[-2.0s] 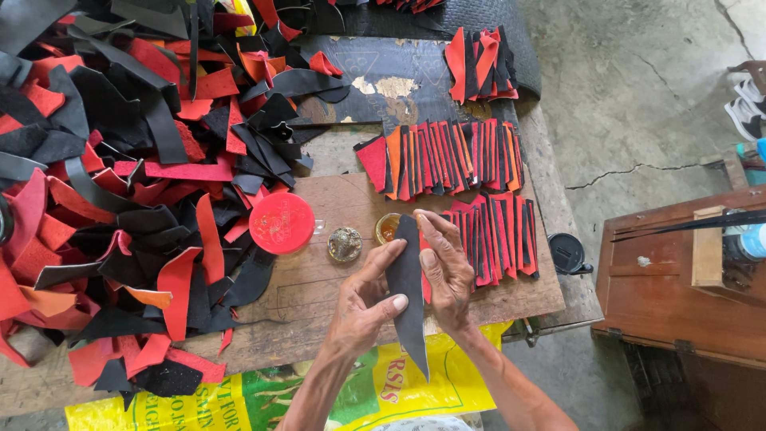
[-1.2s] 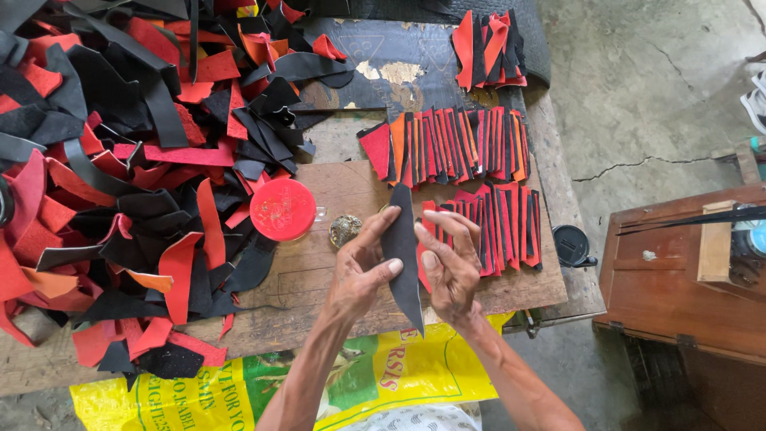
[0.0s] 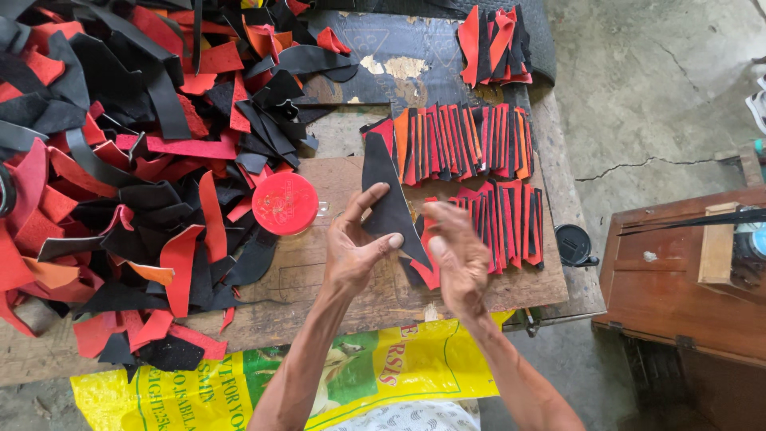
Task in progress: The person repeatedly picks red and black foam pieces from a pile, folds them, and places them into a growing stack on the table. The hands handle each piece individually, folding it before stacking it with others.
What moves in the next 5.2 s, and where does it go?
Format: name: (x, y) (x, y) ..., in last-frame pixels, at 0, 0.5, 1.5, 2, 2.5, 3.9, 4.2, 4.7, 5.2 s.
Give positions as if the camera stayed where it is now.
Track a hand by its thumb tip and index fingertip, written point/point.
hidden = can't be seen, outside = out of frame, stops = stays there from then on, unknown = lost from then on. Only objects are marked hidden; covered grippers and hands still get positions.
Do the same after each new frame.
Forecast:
black pointed foam piece: (388, 204) (390, 196) (376, 187) (382, 192) (389, 202) (451, 25) (468, 56) (474, 30) (478, 73)
left hand: (400, 240)/(385, 192) (402, 235)/(389, 182) (396, 230)/(372, 176) (396, 232)/(375, 181) (399, 241)/(383, 186) (433, 56)/(428, 33) (444, 83)/(444, 63) (471, 86)/(456, 80) (473, 65)/(468, 65)
right hand: (433, 243)/(431, 213) (428, 250)/(419, 221) (417, 264)/(416, 236) (412, 265)/(418, 233) (424, 271)/(412, 223) (524, 210)/(521, 177) (518, 212)/(518, 182) (513, 211)/(516, 182) (509, 214)/(510, 186)

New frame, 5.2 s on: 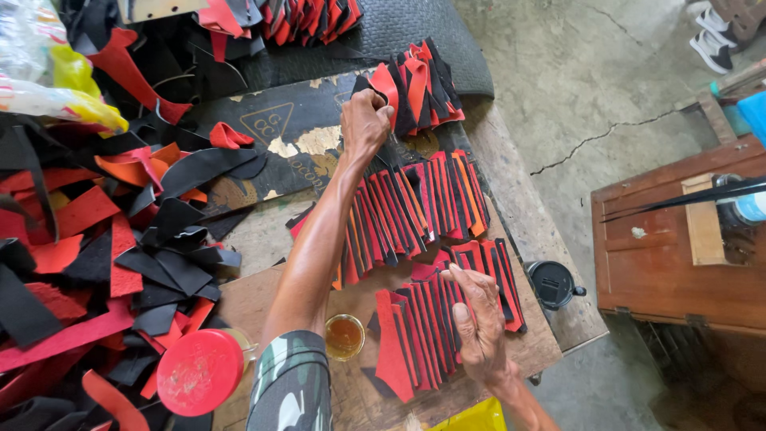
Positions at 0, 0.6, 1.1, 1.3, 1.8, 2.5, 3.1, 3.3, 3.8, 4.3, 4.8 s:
black pointed foam piece: (385, 144) (317, 187) stops
red pointed foam piece: (385, 90) (386, 92) (360, 69) (330, 67) (261, 316) (288, 372) (317, 419) outside outside (344, 429) (340, 411)
left hand: (390, 107)/(384, 108) (379, 105)/(376, 85) (352, 91)/(352, 61) (321, 79)/(334, 45) (265, 277)/(243, 251) (298, 379)/(281, 320) (318, 417)/(309, 339) outside/(321, 348) outside/(333, 346) (344, 426)/(339, 341) (339, 412)/(327, 331)
right hand: (460, 304)/(453, 267) (460, 311)/(456, 273) (453, 323)/(444, 287) (415, 339)/(389, 322) (365, 337)/(337, 331) (371, 339)/(343, 340) (354, 360)/(335, 345) (345, 382)/(338, 332) (360, 381)/(347, 337) (359, 389)/(348, 344) (367, 412)/(356, 380)

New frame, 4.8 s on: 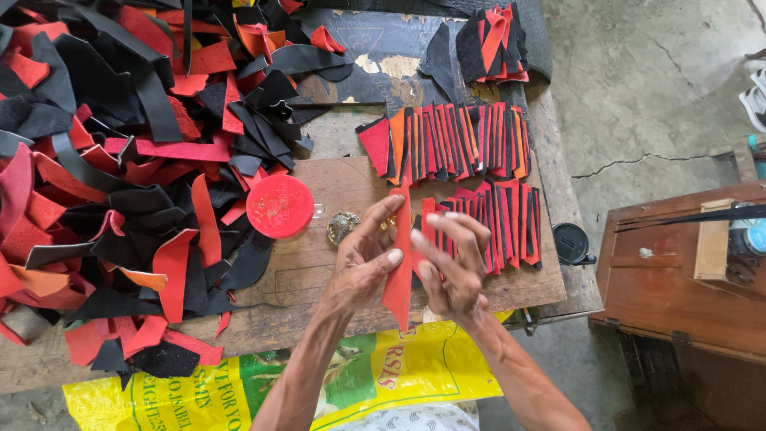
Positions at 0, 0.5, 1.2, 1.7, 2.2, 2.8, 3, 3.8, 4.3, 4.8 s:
red pointed foam piece: (400, 254) (400, 233) (398, 216) (397, 208) (391, 206) (386, 205) (381, 203) (417, 234) (403, 258) (431, 56)
left hand: (398, 255)/(395, 201) (394, 241)/(382, 202) (400, 251)/(397, 200) (404, 247)/(395, 197) (404, 246)/(385, 190) (402, 242)/(380, 189) (398, 240)/(375, 187) (417, 273)/(414, 213) (382, 294)/(413, 249) (428, 81)/(426, 53)
right hand: (421, 261)/(417, 235) (428, 257)/(436, 214) (422, 258)/(418, 225) (427, 271)/(421, 240) (415, 275)/(418, 244) (414, 269)/(418, 252) (419, 284)/(419, 268) (437, 244)/(428, 200) (456, 244)/(441, 211) (505, 241)/(502, 211)

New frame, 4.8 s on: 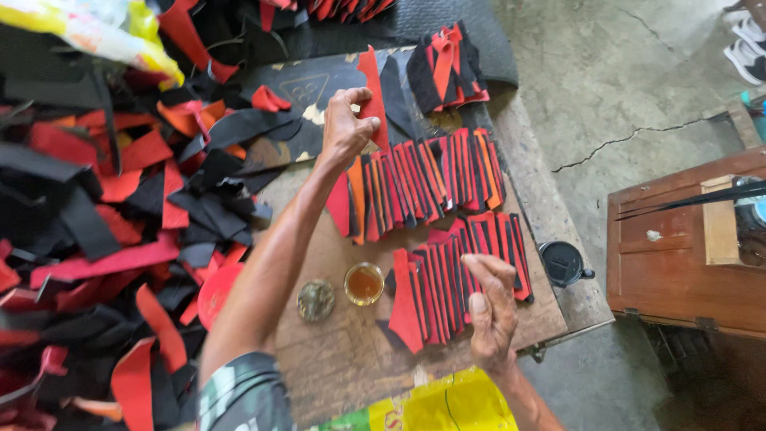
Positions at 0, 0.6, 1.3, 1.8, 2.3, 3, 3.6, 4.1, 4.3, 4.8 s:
red pointed foam piece: (372, 98) (397, 84) (390, 92) stops
black tapered foam piece: (421, 79) (421, 79) (420, 69) (394, 53) (304, 131) (334, 336) (367, 356) (364, 358) (364, 356) (353, 331)
left hand: (378, 119)/(370, 91) (393, 113)/(394, 101) (417, 108)/(421, 108) (385, 36)/(382, 32) (289, 155)/(295, 119) (349, 339)/(344, 295) (375, 354)/(374, 295) (370, 357)/(375, 293) (370, 354)/(372, 290) (366, 330)/(354, 276)
right hand: (477, 295)/(470, 260) (476, 278)/(472, 247) (475, 271)/(472, 241) (435, 290)/(422, 271) (384, 303)/(367, 302) (403, 302)/(381, 290) (387, 328)/(393, 285) (393, 334)/(391, 292) (391, 340)/(388, 296) (412, 340)/(398, 313)

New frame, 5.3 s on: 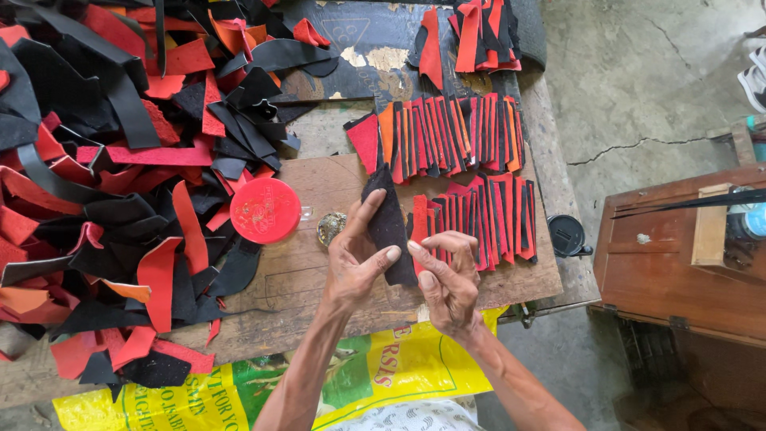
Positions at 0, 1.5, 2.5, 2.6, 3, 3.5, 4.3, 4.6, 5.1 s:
black tapered foam piece: (388, 227) (378, 224) (370, 201) (387, 112) (431, 49) (437, 49) (432, 56) (433, 51) (429, 47)
left hand: (402, 252)/(383, 192) (394, 248)/(367, 186) (357, 217)/(380, 170) (372, 134)/(387, 88) (431, 65)/(428, 23) (429, 65)/(433, 37) (431, 75)/(432, 57) (434, 71)/(427, 64) (459, 81)/(456, 79)
right hand: (423, 268)/(413, 239) (430, 295)/(412, 267) (519, 230)/(515, 193) (499, 231)/(502, 194) (490, 232)/(501, 200) (490, 221)/(502, 190) (486, 221)/(494, 190) stops

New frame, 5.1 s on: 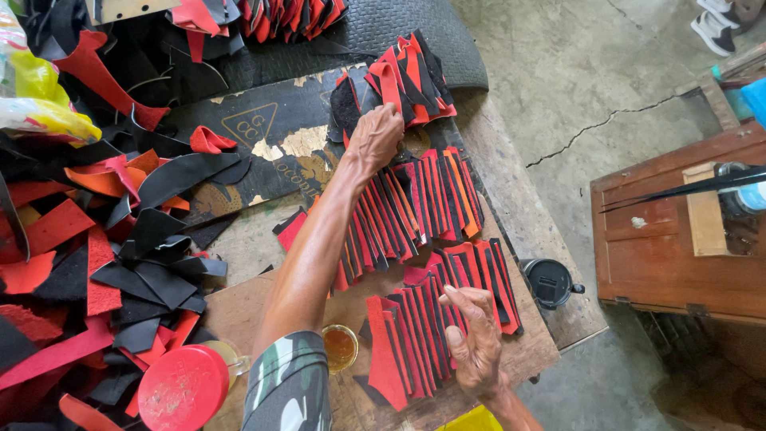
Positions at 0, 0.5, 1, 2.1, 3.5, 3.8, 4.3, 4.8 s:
red foam strip: (388, 86) (385, 86) (382, 327) (312, 386) outside outside outside outside
left hand: (393, 129)/(389, 128) (371, 86)/(370, 85) (377, 294)/(358, 272) (347, 399)/(308, 370) outside/(267, 392) outside/(265, 389) outside/(291, 378) outside/(330, 387)
right hand: (448, 328)/(449, 288) (453, 331)/(459, 295) (408, 338)/(445, 266) (376, 413)/(388, 315) (376, 357)/(346, 358) (373, 357)/(339, 361) (376, 348)/(350, 352) (352, 407)/(342, 364)

